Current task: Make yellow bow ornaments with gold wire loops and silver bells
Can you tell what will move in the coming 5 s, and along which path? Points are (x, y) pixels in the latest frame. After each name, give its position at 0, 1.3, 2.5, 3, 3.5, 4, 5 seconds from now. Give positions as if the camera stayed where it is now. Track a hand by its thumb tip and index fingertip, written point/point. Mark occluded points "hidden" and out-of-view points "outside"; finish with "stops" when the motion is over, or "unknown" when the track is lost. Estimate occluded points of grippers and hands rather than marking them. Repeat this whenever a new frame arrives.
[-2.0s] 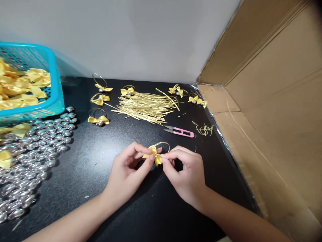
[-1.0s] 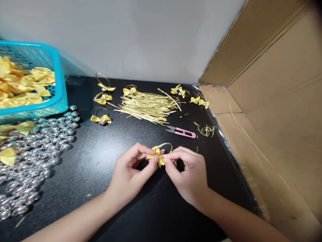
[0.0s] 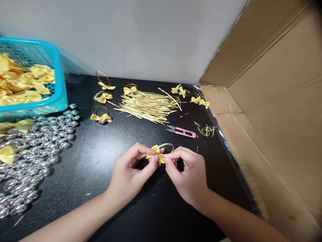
right hand: (168, 159)/(163, 164) (169, 159)/(165, 167) (164, 159)/(164, 164) (163, 159)/(165, 163) (162, 158)/(164, 162) (162, 156)/(160, 155) (165, 152)/(159, 153)

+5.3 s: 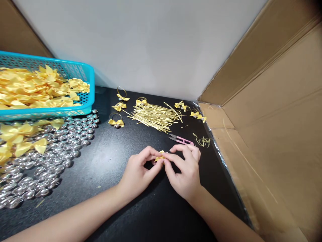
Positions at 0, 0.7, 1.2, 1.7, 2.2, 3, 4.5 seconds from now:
yellow bow ornament with gold wire loop: (162, 157) (162, 158) (163, 160) (164, 159) (164, 163) (163, 167) (163, 171)
left hand: (163, 161)/(161, 161) (163, 163)/(161, 164) (165, 162)/(161, 163) (166, 161)/(162, 163) (167, 164)/(159, 162) (168, 165)/(162, 165) (168, 170)/(161, 170)
right hand: (168, 156)/(162, 156) (165, 160)/(165, 162) (164, 158)/(166, 159) (164, 160)/(166, 163) (175, 148)/(173, 151) (178, 144)/(179, 141) (189, 133)/(195, 134)

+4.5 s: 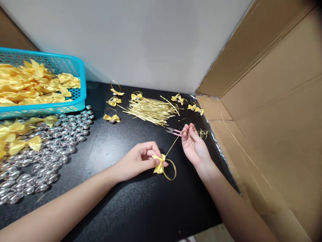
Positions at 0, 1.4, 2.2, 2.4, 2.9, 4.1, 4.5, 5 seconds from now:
yellow bow ornament with gold wire loop: (160, 163) (159, 153) (158, 151) stops
left hand: (164, 162)/(158, 162) (162, 154)/(158, 152) (160, 150)/(156, 148) (160, 150)/(157, 149) (160, 151)/(158, 150) (160, 152)/(157, 150) (159, 152)/(154, 151) (157, 151)/(154, 150)
right hand: (186, 126)/(192, 126) (184, 135)/(185, 139) (169, 145)/(167, 140) (166, 151)/(164, 145) (162, 152)/(162, 155) (163, 153)/(160, 154) (160, 153)/(159, 157) (168, 155)/(166, 158)

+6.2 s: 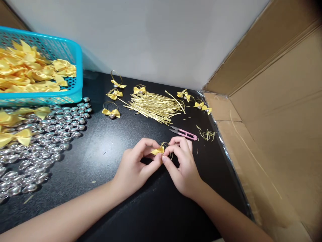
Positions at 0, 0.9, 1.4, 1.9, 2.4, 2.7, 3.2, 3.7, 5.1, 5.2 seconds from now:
left hand: (161, 156)/(158, 152) (162, 157)/(159, 153) (161, 151)/(155, 147) (162, 155)/(158, 149) (161, 152)/(154, 145) (162, 153)/(155, 146) (160, 153)/(155, 145) (160, 150)/(153, 143) (162, 155)/(156, 146) (163, 156)/(158, 147)

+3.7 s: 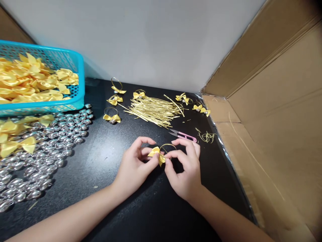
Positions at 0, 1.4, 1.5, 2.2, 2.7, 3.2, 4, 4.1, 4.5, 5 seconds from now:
left hand: (160, 154)/(153, 146) (162, 158)/(156, 150) (163, 159)/(158, 151) (162, 157)/(156, 150) (162, 159)/(158, 153) (163, 161)/(157, 153) (165, 162)/(158, 151) (164, 160)/(156, 149) (165, 156)/(154, 147) (164, 152)/(154, 145)
right hand: (168, 158)/(166, 159) (167, 158)/(166, 164) (168, 157)/(166, 163) (168, 160)/(167, 165) (167, 157)/(166, 162) (162, 169)/(165, 170) (162, 175)/(175, 176) (163, 173)/(177, 174) (171, 175)/(186, 173) (178, 156)/(183, 169)

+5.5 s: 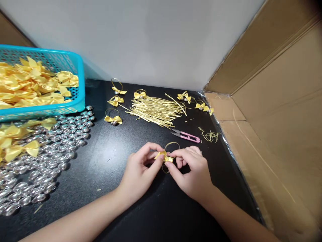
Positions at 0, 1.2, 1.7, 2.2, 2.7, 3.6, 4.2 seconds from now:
yellow bow ornament with gold wire loop: (165, 157) (165, 161) (168, 161) (167, 163) (167, 160) (170, 156) (169, 172)
left hand: (165, 156)/(163, 155) (166, 161)/(166, 162) (163, 158)/(167, 161) (162, 160)/(170, 163) (166, 158)/(164, 151) (173, 161)/(172, 164) (175, 166)/(170, 174)
right hand: (170, 160)/(171, 161) (171, 158)/(170, 165) (186, 148)/(181, 146) (168, 162)/(170, 165) (168, 160)/(167, 164) (172, 160)/(166, 164) (171, 168)/(170, 173)

